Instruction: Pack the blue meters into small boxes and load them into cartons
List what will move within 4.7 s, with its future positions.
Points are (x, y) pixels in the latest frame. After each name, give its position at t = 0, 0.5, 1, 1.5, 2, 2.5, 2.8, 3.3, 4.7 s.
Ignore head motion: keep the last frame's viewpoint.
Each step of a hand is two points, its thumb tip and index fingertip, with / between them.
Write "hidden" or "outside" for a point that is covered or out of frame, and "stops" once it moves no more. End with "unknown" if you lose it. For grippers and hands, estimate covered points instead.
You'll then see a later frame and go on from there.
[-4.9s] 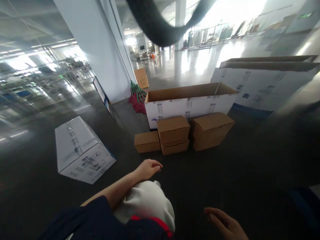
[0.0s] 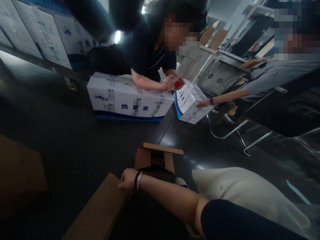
small brown cardboard box: (100, 210) (104, 231) (99, 210) (120, 165) (120, 150) (120, 147) stops
small brown cardboard box: (18, 172) (18, 172) (18, 172) (18, 172) outside outside (10, 172) (97, 239) outside

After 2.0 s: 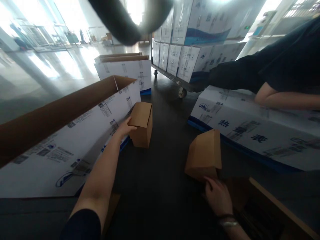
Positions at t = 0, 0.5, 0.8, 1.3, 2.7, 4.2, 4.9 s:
small brown cardboard box: (142, 119) (144, 115) (143, 125) (154, 198) (168, 234) (165, 196) (179, 184)
left hand: (136, 127)/(131, 118) (137, 119)/(137, 121) (133, 136)/(134, 133) (132, 205)/(129, 195) (143, 223)/(146, 213) (136, 181)/(149, 182) (157, 197)/(150, 181)
right hand: (206, 183)/(202, 178) (150, 117)/(154, 114) (142, 148)/(147, 136) (172, 182)/(174, 173) (190, 228)/(186, 224) (186, 193)/(181, 189) (204, 180)/(202, 179)

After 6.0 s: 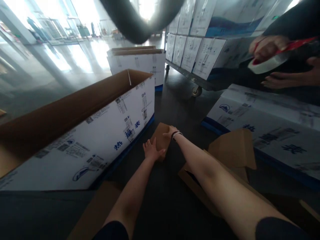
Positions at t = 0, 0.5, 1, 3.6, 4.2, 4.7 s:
small brown cardboard box: (161, 141) (159, 148) (153, 180) (172, 139) stops
small brown cardboard box: (98, 212) (98, 212) (98, 212) (163, 203) (165, 192) (166, 153)
long open white and blue carton: (87, 130) (87, 130) (87, 130) (87, 130) (87, 130) (95, 141)
left hand: (163, 149)/(153, 138) (151, 174)/(146, 165) (137, 193)/(132, 186) (143, 205)/(135, 186) (144, 195)/(144, 184) (63, 157)/(41, 146)
right hand: (162, 136)/(167, 128) (164, 142)/(170, 132) (167, 176)/(173, 171) (187, 208)/(186, 206) (174, 217)/(171, 191) (164, 166)/(163, 164)

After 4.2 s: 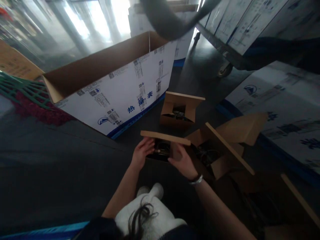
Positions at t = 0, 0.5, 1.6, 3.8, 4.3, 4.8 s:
small brown cardboard box: (163, 147) (171, 123) (196, 112) hidden hidden hidden
long open white and blue carton: (120, 85) (117, 85) hidden hidden (114, 156) (131, 157)
left hand: (146, 144)/(148, 138) (92, 100)/(78, 88) unknown
right hand: (166, 160)/(168, 146) (167, 132)/(166, 132) (196, 121)/(191, 121) unknown

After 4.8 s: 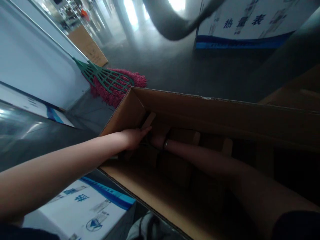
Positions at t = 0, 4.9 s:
small brown box with flip lid: (149, 141) (155, 147)
left hand: (139, 145)/(152, 126) (149, 172)/(151, 165)
right hand: (148, 147)/(146, 144) (160, 142)/(156, 134)

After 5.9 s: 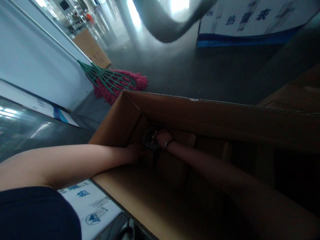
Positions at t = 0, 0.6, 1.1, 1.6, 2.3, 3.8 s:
small brown box with flip lid: (150, 145) (151, 145) (150, 146) (149, 146) (152, 148) (153, 136)
left hand: (137, 165)/(148, 154) (143, 131)/(143, 131) (139, 133)/(139, 137) (142, 137)/(139, 138) (155, 145)/(164, 140) (173, 159)/(173, 162)
right hand: (157, 138)/(155, 137) (160, 142)/(158, 138) (168, 132)/(167, 132) (146, 155)/(148, 146) (171, 131)/(168, 132) (191, 145)/(182, 145)

